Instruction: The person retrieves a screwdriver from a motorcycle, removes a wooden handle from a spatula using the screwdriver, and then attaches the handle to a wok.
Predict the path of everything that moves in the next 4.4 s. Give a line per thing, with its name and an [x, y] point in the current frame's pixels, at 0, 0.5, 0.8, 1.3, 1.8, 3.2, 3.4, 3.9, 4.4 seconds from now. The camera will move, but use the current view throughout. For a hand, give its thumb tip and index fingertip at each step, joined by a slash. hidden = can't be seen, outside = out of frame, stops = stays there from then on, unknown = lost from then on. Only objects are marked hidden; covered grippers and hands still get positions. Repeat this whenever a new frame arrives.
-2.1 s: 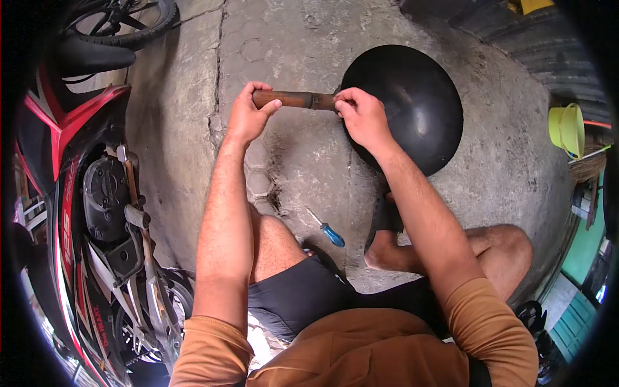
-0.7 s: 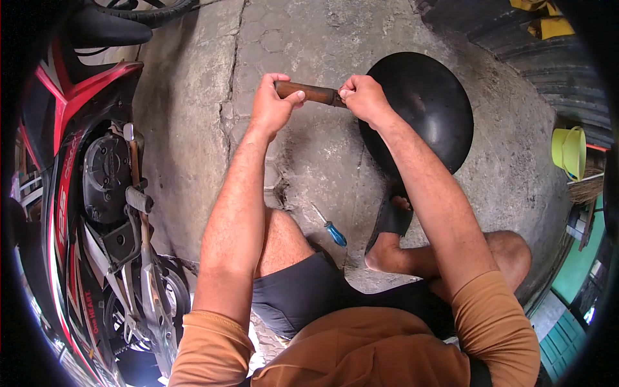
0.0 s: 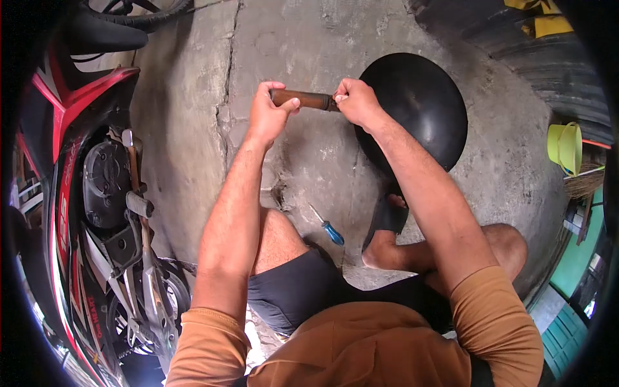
brown wooden handle: [301, 99] [314, 141] [323, 168] [325, 169] [330, 168] [324, 166] [325, 163] [322, 159] [321, 157]
left hand: [297, 99]/[283, 87] [315, 143]/[304, 129] [338, 161]/[326, 158] [339, 161]/[335, 148] [353, 161]/[350, 148] [328, 176]/[324, 158] [329, 173]/[324, 160] [329, 170]/[324, 160] [327, 167]/[321, 151]
right hand: [335, 98]/[337, 99] [341, 128]/[343, 127] [350, 147]/[348, 145] [353, 149]/[353, 148] [353, 155]/[358, 154] [435, 125]/[433, 123] [410, 115]/[412, 110] [395, 120]/[397, 118] [393, 116]/[394, 111]

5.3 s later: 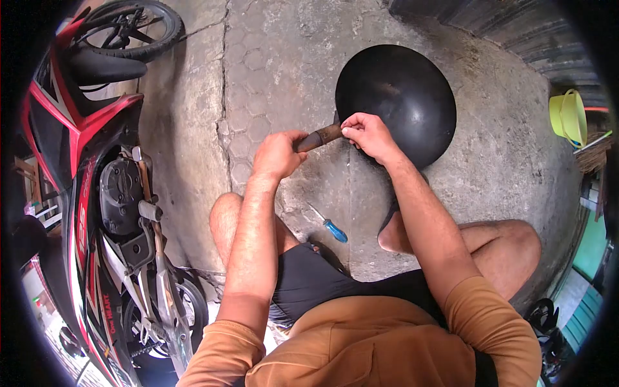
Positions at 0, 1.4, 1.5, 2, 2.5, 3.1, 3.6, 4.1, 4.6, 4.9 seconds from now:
right hand: [344, 131]/[343, 129] [327, 138]/[330, 136] [327, 137]/[330, 137] [328, 131]/[331, 134] [328, 132]/[331, 134] [336, 125]/[337, 128] [342, 122]/[343, 126] [329, 132]/[332, 135] stops

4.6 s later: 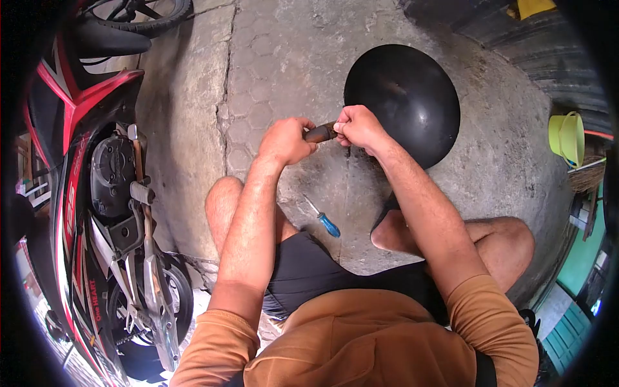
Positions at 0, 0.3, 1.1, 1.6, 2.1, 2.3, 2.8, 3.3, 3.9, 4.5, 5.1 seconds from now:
brown wooden handle: [310, 136] [310, 135] [312, 137] [312, 137] [325, 131] [327, 128] [326, 130] [324, 130] [322, 145] [310, 163] [306, 165]
blue-handled screwdriver: [323, 218] [323, 218] [323, 218] [323, 218] [323, 218] [323, 218] [323, 218] [325, 216] [389, 195] [350, 146] [333, 154]
left hand: [312, 148]/[310, 130] [312, 147]/[310, 129] [312, 149]/[313, 131] [312, 146]/[314, 130] [332, 136]/[330, 125] [333, 134]/[331, 126] [330, 133]/[331, 127] [331, 133]/[330, 127] [331, 146]/[328, 141] [323, 157]/[320, 152] [320, 158]/[317, 153]
right hand: [334, 126]/[338, 128] [334, 125]/[339, 128] [335, 128]/[339, 131] [335, 128]/[340, 131] [335, 129]/[340, 131] [335, 129]/[339, 129] [329, 202]/[340, 202] [337, 226]/[337, 217] [401, 197]/[404, 188] [369, 153]/[373, 141] [348, 158]/[351, 147]

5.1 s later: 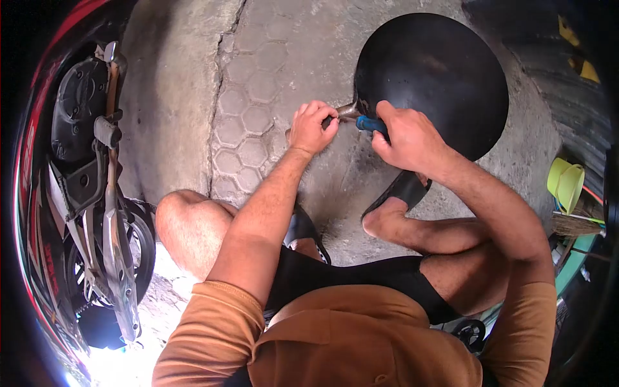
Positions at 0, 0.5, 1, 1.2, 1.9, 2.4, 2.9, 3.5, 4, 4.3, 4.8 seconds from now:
brown wooden handle: [315, 126] [315, 124] [314, 124] [314, 124] [308, 127] [307, 127] [307, 128] [310, 128] [309, 129] [304, 130] [304, 131]
blue-handled screwdriver: [363, 123] [357, 121] [353, 120] [352, 120] [323, 117] [318, 120] [320, 122] hidden hidden hidden hidden
right hand: [381, 134]/[389, 122] [375, 133]/[382, 119] [372, 130]/[379, 117] [371, 130]/[375, 118] [353, 129]/[346, 113] [349, 133]/[348, 121] [353, 140]/[352, 133] [347, 124]/[350, 119] [346, 127]/[351, 122] [345, 125]/[349, 120] [348, 132]/[345, 122]

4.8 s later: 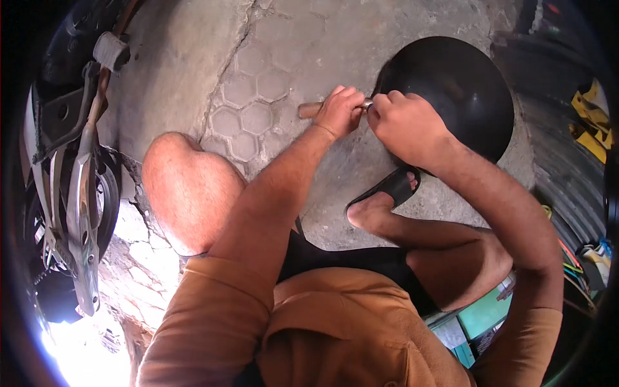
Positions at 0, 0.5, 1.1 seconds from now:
blue-handled screwdriver: hidden [380, 112] [392, 96]
left hand: [360, 110]/[358, 107] [361, 110]/[361, 107] [343, 91]/[347, 81]
right hand: [385, 126]/[383, 116] [394, 124]/[392, 120] [411, 108]/[406, 98]

